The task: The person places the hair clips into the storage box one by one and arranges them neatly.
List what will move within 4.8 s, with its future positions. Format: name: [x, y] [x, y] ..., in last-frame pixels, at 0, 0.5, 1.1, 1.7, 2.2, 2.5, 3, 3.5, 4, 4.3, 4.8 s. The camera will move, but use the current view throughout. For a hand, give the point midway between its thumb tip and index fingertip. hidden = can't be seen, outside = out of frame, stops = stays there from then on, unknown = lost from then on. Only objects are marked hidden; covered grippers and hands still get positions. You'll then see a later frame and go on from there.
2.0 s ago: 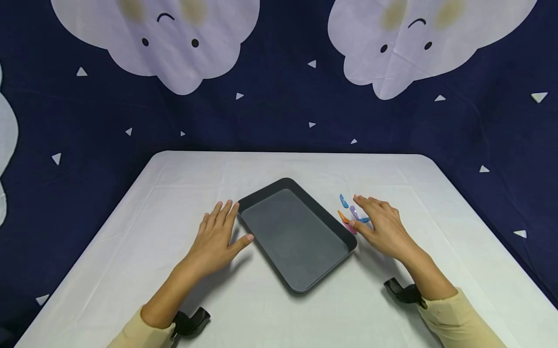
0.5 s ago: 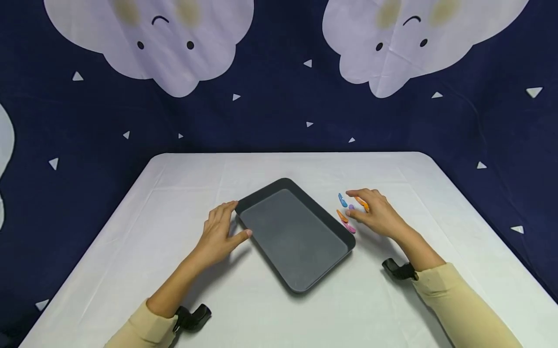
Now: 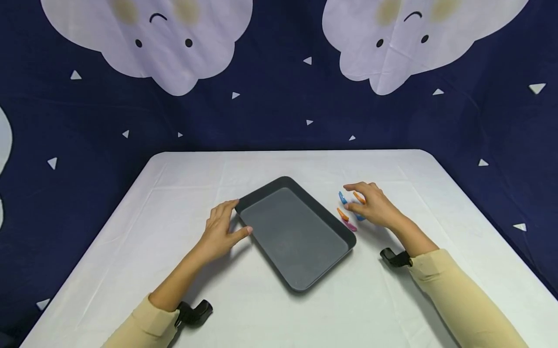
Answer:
blue hair clip: [343, 198] [343, 198] [343, 198] [343, 198] [343, 198] [343, 198] [343, 198] [340, 196] [328, 188] [316, 188] [297, 195]
right hand: [346, 197] [345, 194] [344, 196] [343, 197] [343, 198] [343, 198] [343, 199] [341, 194] [328, 188] [316, 189] [296, 196]

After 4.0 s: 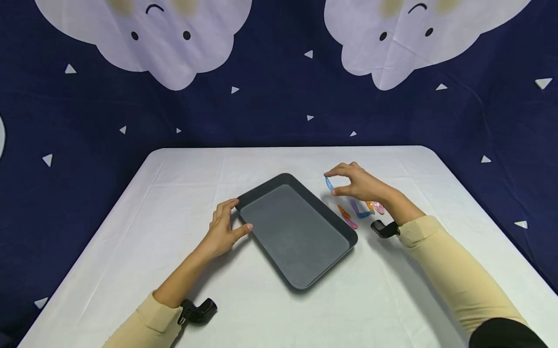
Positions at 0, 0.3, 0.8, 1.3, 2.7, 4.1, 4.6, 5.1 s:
blue hair clip: [330, 185] [317, 185] [298, 192] [283, 201] [261, 229] [259, 236] stops
right hand: [329, 185] [316, 185] [297, 193] [281, 202] [259, 229] [258, 237] [260, 227] [274, 205]

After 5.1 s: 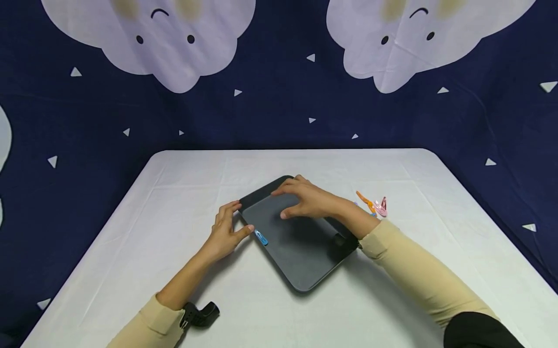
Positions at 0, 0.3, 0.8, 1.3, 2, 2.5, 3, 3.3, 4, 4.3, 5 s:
orange hair clip: hidden [346, 216] [346, 216] [346, 216] [346, 216] [346, 216] [346, 216] [345, 214] [346, 214] [346, 214] [342, 204]
right hand: [276, 207] [287, 199] [307, 191] [327, 191] [344, 201] [347, 211] [348, 214] [346, 214] [345, 214] [345, 214] [341, 203]

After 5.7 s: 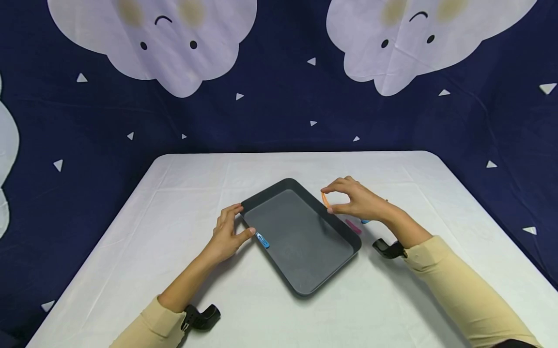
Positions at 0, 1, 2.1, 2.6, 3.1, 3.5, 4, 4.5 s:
orange hair clip: [325, 201] [288, 209] [271, 228] [269, 234] stops
right hand: [326, 202] [287, 212] [270, 228] [267, 235] [266, 238] [266, 239] [265, 238] [268, 229]

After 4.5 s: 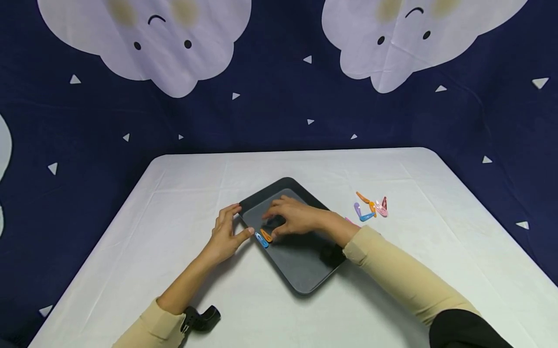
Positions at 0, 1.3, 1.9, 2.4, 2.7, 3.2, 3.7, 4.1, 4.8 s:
right hand: [267, 228] [323, 201] [345, 211] [351, 220] stops

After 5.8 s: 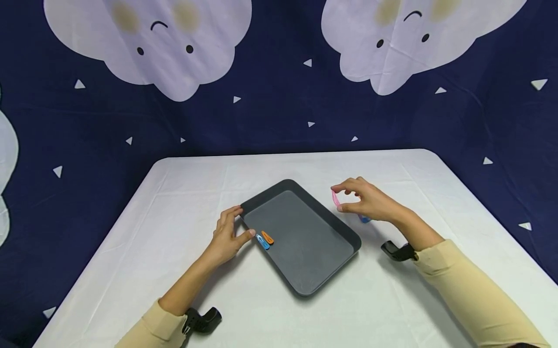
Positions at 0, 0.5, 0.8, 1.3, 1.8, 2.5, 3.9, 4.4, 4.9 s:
pink hair clip: [336, 200] [314, 199] [302, 203] [285, 209] [275, 223] [273, 232] stops
right hand: [337, 200] [315, 199] [301, 203] [284, 210] [274, 222] [272, 233] [271, 236] [272, 233] [282, 215]

